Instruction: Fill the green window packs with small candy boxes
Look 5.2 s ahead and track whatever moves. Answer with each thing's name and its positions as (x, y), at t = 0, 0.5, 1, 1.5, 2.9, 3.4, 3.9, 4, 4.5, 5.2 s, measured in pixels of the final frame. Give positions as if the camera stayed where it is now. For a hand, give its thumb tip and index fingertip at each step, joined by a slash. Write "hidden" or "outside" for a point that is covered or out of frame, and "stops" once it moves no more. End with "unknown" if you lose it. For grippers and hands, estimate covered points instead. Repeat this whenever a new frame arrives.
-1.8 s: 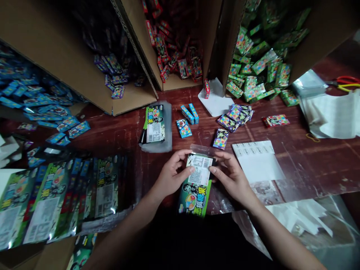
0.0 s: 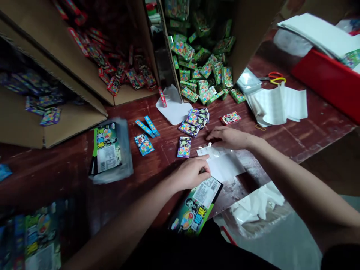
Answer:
green window pack: (197, 205) (199, 201) (193, 212) (170, 228) (150, 248) (142, 257) (138, 253) (139, 249) (143, 244) (133, 241)
blue candy box: hidden hidden hidden hidden (162, 209) (155, 216) (150, 215) (148, 214) (158, 212) hidden
left hand: (210, 175)/(212, 177) (210, 175)/(211, 176) (198, 186)/(200, 180) (178, 196)/(174, 181) (157, 222)/(149, 201) (156, 225)/(148, 201) (153, 221)/(144, 197) (152, 224)/(144, 199) (159, 222)/(151, 199) (139, 219)/(133, 202)
right hand: (215, 144)/(206, 142) (227, 149)/(223, 146) (205, 182)/(195, 159) (183, 187)/(177, 164) (148, 202)/(125, 159) (149, 209)/(127, 178) (151, 202)/(121, 184) (150, 205)/(116, 187) (156, 201)/(116, 193) (156, 211)/(152, 177)

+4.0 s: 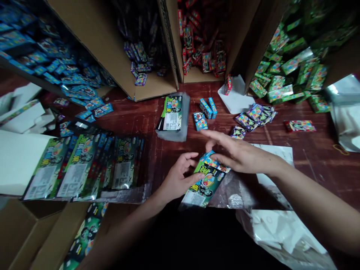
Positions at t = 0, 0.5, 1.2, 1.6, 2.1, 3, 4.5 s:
green window pack: (205, 182) (207, 183) (196, 179) (193, 186) (193, 191) (195, 196) (120, 163)
green window pack: (173, 113) (173, 113) (173, 113) (173, 113) (173, 113) (173, 113) (168, 156)
blue candy box: (215, 163) (223, 166) hidden hidden hidden hidden hidden
left hand: (204, 177)/(198, 157) (208, 178)/(203, 160) (192, 169)/(189, 156) (185, 165)/(186, 161) (188, 167)/(189, 166) (194, 176)/(195, 173) (162, 140)/(169, 140)
right hand: (214, 159)/(199, 133) (218, 159)/(195, 138) (207, 170)/(218, 140) (208, 173)/(219, 150) (204, 172)/(213, 143) (207, 182)/(206, 178) (185, 185)/(167, 172)

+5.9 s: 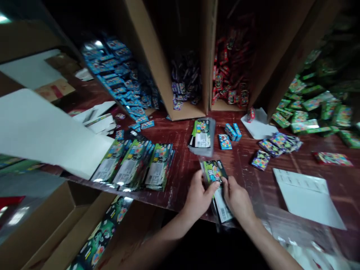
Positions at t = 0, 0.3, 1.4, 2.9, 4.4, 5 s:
green window pack: (218, 190) (224, 189) (224, 189) (212, 170) (219, 166) (219, 166)
blue candy box: (225, 142) (225, 142) (242, 170) hidden hidden hidden
purple candy box: (260, 160) (256, 155) (253, 175) (240, 177) hidden hidden
red candy box: (251, 115) (251, 115) (251, 115) (251, 115) (249, 112) (255, 195)
green candy box: (280, 120) (280, 120) (280, 120) (280, 120) (279, 110) (280, 208)
left hand: (213, 181)/(205, 170) (224, 150)/(222, 138) (246, 187)/(251, 148) (226, 186)/(231, 161) (250, 115)/(252, 103) (258, 210)/(263, 179)
right hand: (223, 181)/(224, 186) (244, 154)/(248, 142) (249, 185)/(250, 155) (248, 184)/(243, 164) (283, 114)/(283, 112) (296, 219)/(278, 201)

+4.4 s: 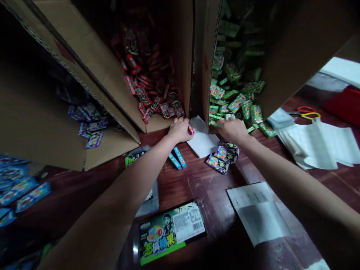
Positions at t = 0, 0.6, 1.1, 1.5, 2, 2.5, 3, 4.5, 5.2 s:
green window pack: (170, 232) (170, 232) (170, 232) (176, 245) (175, 269) (182, 264) (190, 256) outside (227, 268)
red candy box: (191, 130) (223, 259) (232, 268) outside outside (216, 267) hidden hidden hidden
green candy box: (215, 124) (251, 262) outside outside outside outside (231, 258) hidden hidden
left hand: (191, 136)/(189, 120) outside/(225, 237) outside/(229, 242) outside/(193, 226) outside/(195, 251) outside/(199, 248) outside/(203, 237) (202, 231)/(202, 231) (229, 232)/(230, 232)
right hand: (220, 128)/(220, 125) outside/(246, 260) outside/(247, 241) outside/(238, 250) outside/(213, 261) outside/(227, 254) outside/(227, 241) (220, 235)/(220, 232) (246, 209)/(236, 203)

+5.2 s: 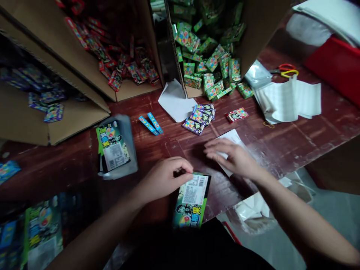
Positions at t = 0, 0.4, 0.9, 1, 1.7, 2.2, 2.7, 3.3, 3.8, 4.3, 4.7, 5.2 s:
green window pack: (191, 200) (203, 197) (199, 198) (199, 197) (182, 215) (168, 188) (161, 225) (154, 238) (154, 240) (150, 243) (154, 243) (140, 251)
left hand: (193, 176)/(194, 175) (215, 170)/(217, 171) (208, 172)/(210, 168) (203, 175)/(206, 169) (186, 192)/(182, 181) (138, 212)/(130, 196) (154, 213)/(151, 193) (140, 206)/(145, 200) (140, 205)/(145, 203) (138, 215)/(142, 208) (147, 213)/(149, 206) (125, 224)/(131, 215)
right hand: (209, 156)/(202, 154) (211, 143)/(206, 142) (228, 164)/(218, 152) (222, 172)/(211, 156) (192, 186)/(189, 162) (189, 179)/(204, 153) (172, 202)/(176, 167) (161, 208)/(172, 171) (154, 204)/(163, 169) (161, 218)/(161, 180) (154, 218)/(153, 212) (139, 222)/(135, 216)

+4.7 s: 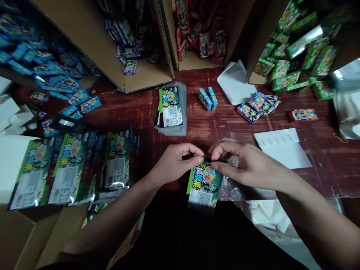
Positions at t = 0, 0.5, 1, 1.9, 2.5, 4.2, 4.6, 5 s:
green window pack: (205, 184) (190, 186) (110, 155) (108, 159) stops
green window pack: (171, 106) (171, 106) (171, 106) (196, 162) (198, 181) hidden (186, 153) (186, 153)
blue candy box: hidden hidden hidden hidden hidden (111, 96) (147, 117) (236, 150)
purple candy box: hidden hidden hidden hidden hidden (134, 83) (220, 134) (253, 165)
left hand: (205, 160)/(205, 157) (187, 161)/(189, 157) (126, 165)/(119, 150) (201, 161)/(204, 162) (209, 199)/(210, 185) (109, 100)/(112, 88) (151, 131)/(152, 104) (237, 166)/(244, 135)
right hand: (217, 164)/(216, 160) (200, 164)/(195, 159) (121, 128)/(122, 115) (205, 149)/(205, 138) (217, 178)/(215, 176) (141, 94)/(130, 70) (220, 149)/(226, 130) (252, 189)/(287, 156)

